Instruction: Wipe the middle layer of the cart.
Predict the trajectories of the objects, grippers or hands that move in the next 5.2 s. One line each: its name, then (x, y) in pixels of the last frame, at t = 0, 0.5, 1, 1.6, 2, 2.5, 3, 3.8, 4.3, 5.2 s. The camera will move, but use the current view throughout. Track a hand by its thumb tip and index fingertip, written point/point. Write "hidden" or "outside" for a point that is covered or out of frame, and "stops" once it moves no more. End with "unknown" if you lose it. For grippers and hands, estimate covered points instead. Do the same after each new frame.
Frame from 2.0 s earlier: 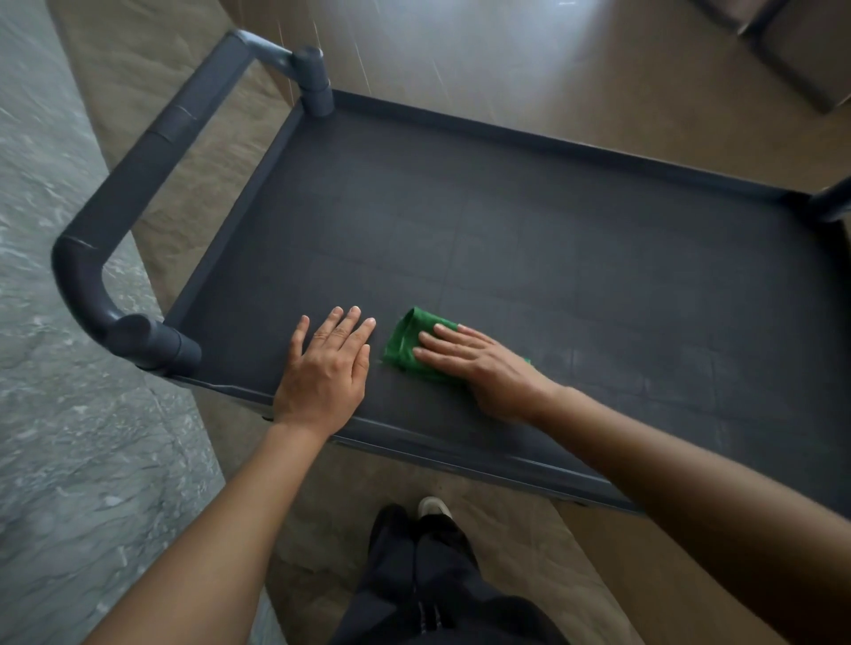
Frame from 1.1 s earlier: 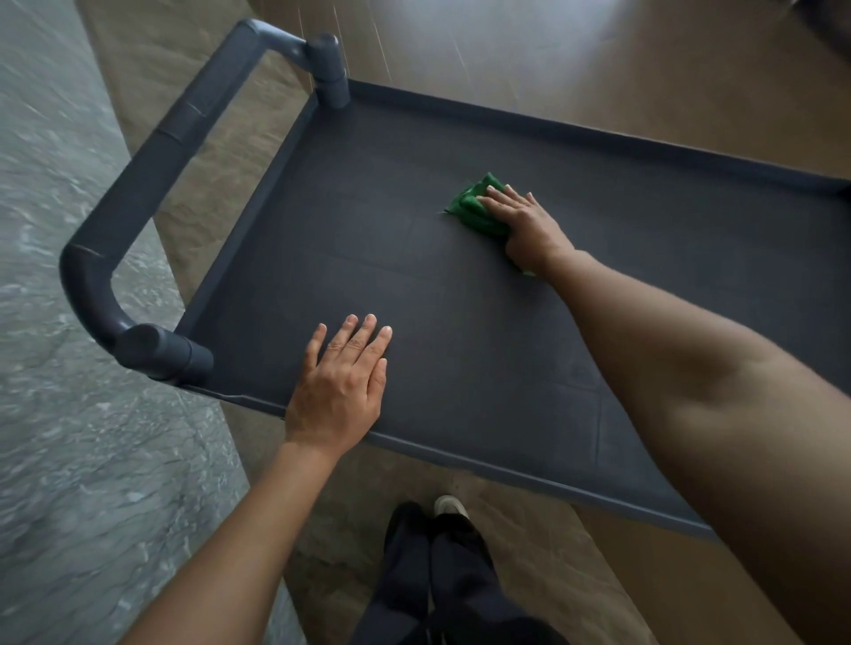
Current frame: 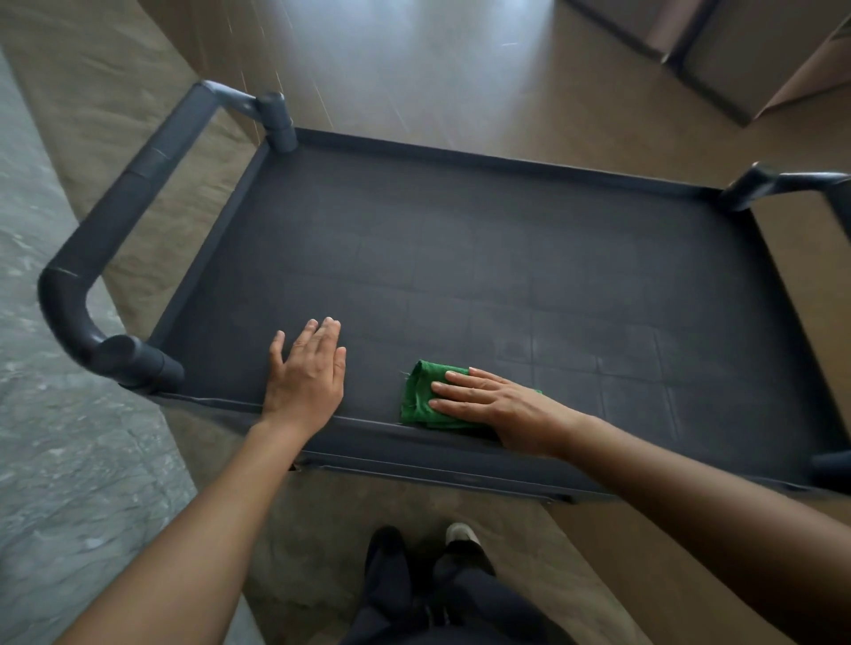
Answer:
green cleaning cloth: (443, 396) (467, 402) (462, 285) (464, 301) (470, 407) (474, 249) (470, 331) (476, 249) (470, 328) (572, 424)
left hand: (341, 348)/(334, 321) (430, 360)/(415, 337) (428, 360)/(419, 340) (430, 360)/(421, 343) (434, 356)/(421, 341) (433, 358)/(419, 343) (433, 356)/(421, 342) (437, 364)/(416, 342) (432, 360)/(417, 345) (524, 373)/(502, 347)
right hand: (475, 419)/(433, 394) (492, 428)/(453, 399) (504, 294)/(458, 270) (496, 333)/(456, 302) (496, 430)/(458, 407) (513, 270)/(472, 240) (506, 363)/(462, 333) (514, 266)/(474, 239) (508, 355)/(461, 323) (592, 451)/(558, 419)

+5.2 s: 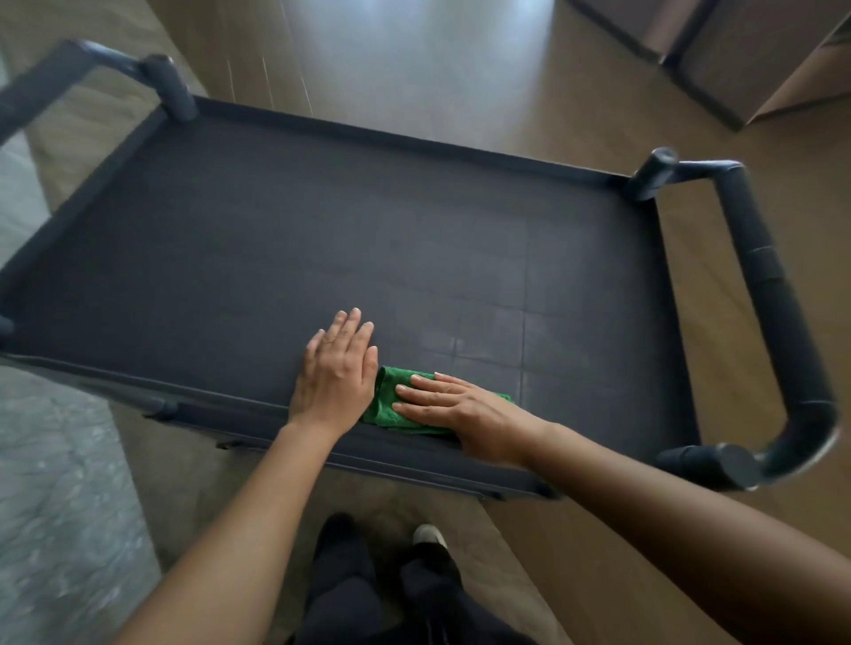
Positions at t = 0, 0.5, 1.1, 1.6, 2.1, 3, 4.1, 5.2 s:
green cleaning cloth: (410, 402) (406, 313) (414, 272) (404, 400) (423, 242) (422, 313) (417, 385) (494, 372)
left hand: (366, 347)/(359, 321) (367, 345)/(360, 324) (371, 342)/(362, 328) (369, 338)/(361, 323) (384, 346)/(362, 328) (380, 349)/(360, 328) (372, 346)/(363, 328) (459, 368)/(436, 342)
right hand: (428, 431)/(393, 395) (452, 329)/(402, 308) (448, 301)/(409, 262) (434, 416)/(392, 393) (460, 267)/(422, 233) (468, 324)/(417, 299) (436, 413)/(398, 374) (529, 387)/(480, 354)

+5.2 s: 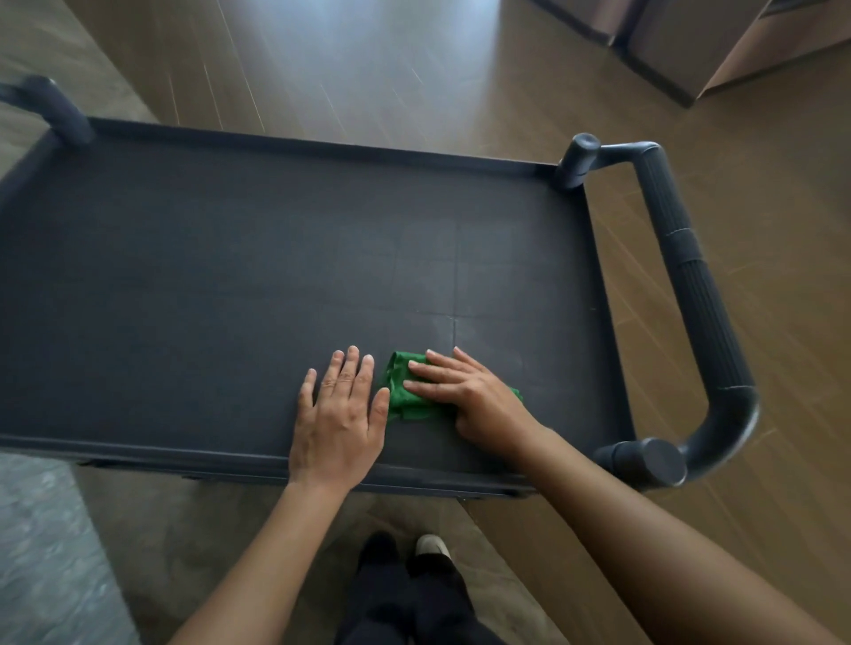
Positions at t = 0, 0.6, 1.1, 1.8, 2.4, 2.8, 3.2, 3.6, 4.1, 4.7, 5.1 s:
green cleaning cloth: (424, 387) (427, 230) (420, 421) (430, 234) (421, 394) (417, 369) (428, 236) (427, 332) (447, 426) (529, 440) (526, 373)
left hand: (382, 389)/(363, 361) (378, 388)/(362, 360) (371, 385)/(363, 358) (380, 386)/(363, 361) (371, 385)/(364, 360) (375, 386)/(364, 359) (373, 386)/(365, 363) (373, 387)/(366, 365) (371, 391)/(366, 362) (466, 395)/(452, 358) (465, 402)/(452, 362)
right hand: (462, 398)/(409, 369) (463, 253)/(425, 219) (452, 447)/(397, 417) (467, 258)/(430, 223) (456, 432)/(402, 393) (463, 383)/(410, 350) (460, 259)/(429, 223) (463, 372)/(420, 326) (474, 452)/(434, 417) (526, 480)/(504, 422) (516, 379)/(503, 346)

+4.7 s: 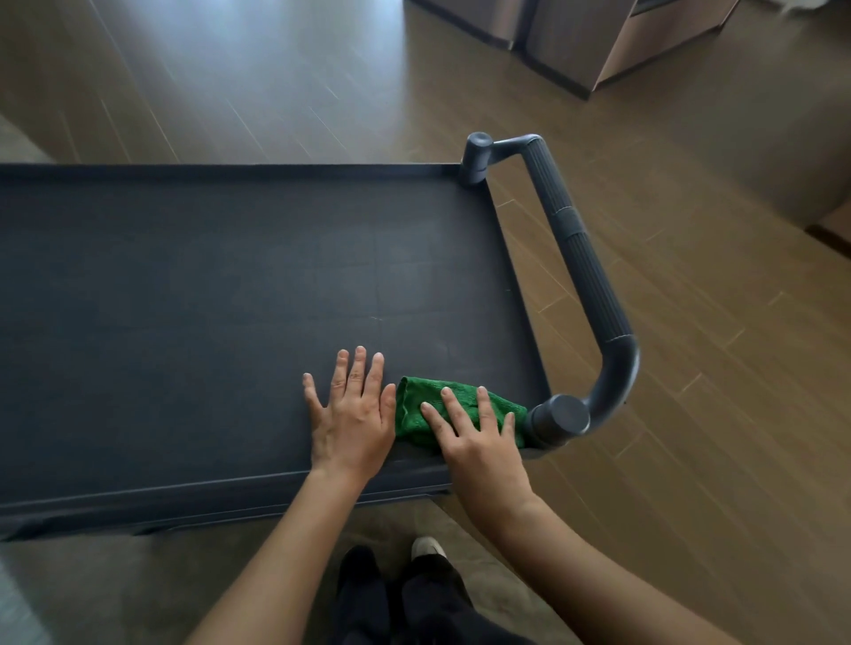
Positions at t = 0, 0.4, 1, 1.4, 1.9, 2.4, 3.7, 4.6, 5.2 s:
green cleaning cloth: (455, 412) (446, 353) (437, 258) (458, 387) (454, 382) (442, 263) (446, 272) (424, 398) (289, 396)
left hand: (389, 381)/(374, 349) (388, 387)/(375, 353) (390, 391)/(377, 365) (385, 391)/(376, 358) (385, 395)/(376, 362) (386, 393)/(376, 365) (384, 394)/(376, 366) (306, 374)/(327, 367) (255, 365)/(259, 361)
right hand: (457, 450)/(430, 400) (437, 359)/(422, 331) (445, 268)/(422, 245) (453, 405)/(437, 361) (446, 382)/(431, 346) (449, 268)/(432, 247) (451, 276)/(441, 263) (425, 406)/(425, 382) (293, 407)/(265, 380)

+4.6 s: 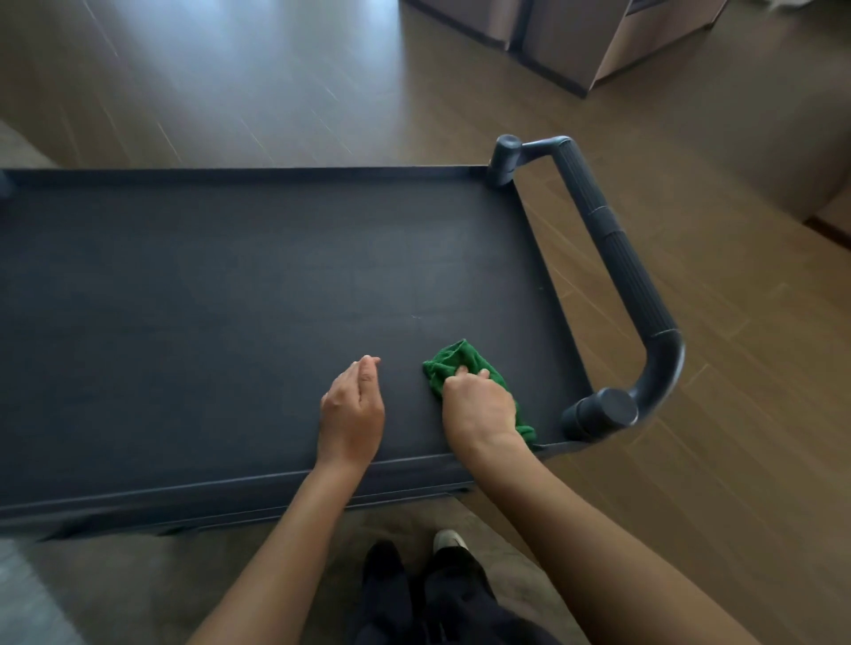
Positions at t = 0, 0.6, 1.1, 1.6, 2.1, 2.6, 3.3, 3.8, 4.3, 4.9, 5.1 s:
green cleaning cloth: (472, 383) (353, 381) (365, 360) (379, 362) (386, 367) (388, 364) (378, 364) (381, 385) (388, 362) (416, 260) (426, 237)
left hand: (364, 361)/(378, 356) (318, 352)/(318, 350) (367, 345)/(365, 341) (331, 343)/(351, 336) (351, 357)/(358, 330) (388, 389)/(396, 349) (334, 378)/(365, 342) (383, 382)/(383, 379) (341, 341)/(358, 339) (375, 242)/(385, 225) (386, 220)/(394, 205)
right hand: (476, 390)/(471, 368) (360, 391)/(332, 365) (376, 343)/(352, 347) (419, 331)/(394, 340) (416, 363)/(403, 342) (397, 382)/(379, 346) (426, 372)/(387, 341) (399, 354)/(387, 356) (424, 333)/(408, 327) (453, 240)/(437, 227) (459, 223)/(445, 208)

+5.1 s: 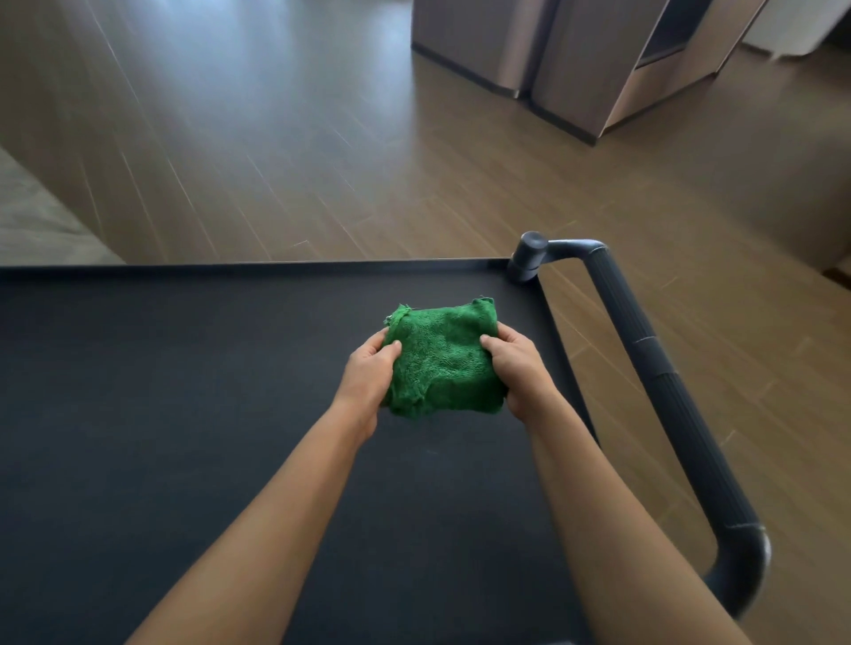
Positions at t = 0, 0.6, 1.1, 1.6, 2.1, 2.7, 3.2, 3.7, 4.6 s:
green cleaning cloth: (443, 359) (470, 318) (466, 316) (403, 308) (359, 296) (352, 302) (308, 299) (255, 302) (107, 306)
left hand: (399, 341)/(408, 323) (440, 312)/(436, 298) (428, 302)/(425, 296) (355, 298)/(360, 291) (322, 281)/(329, 283) (181, 331)/(147, 299) (128, 344)/(93, 317) (120, 345)/(90, 316) outside
right hand: (481, 340)/(466, 326) (503, 297)/(507, 272) (441, 297)/(471, 274) (363, 287)/(403, 268) (310, 330)/(346, 272) (311, 304)/(334, 273) (283, 303)/(292, 264) (212, 308)/(241, 265) (52, 316)/(89, 277)

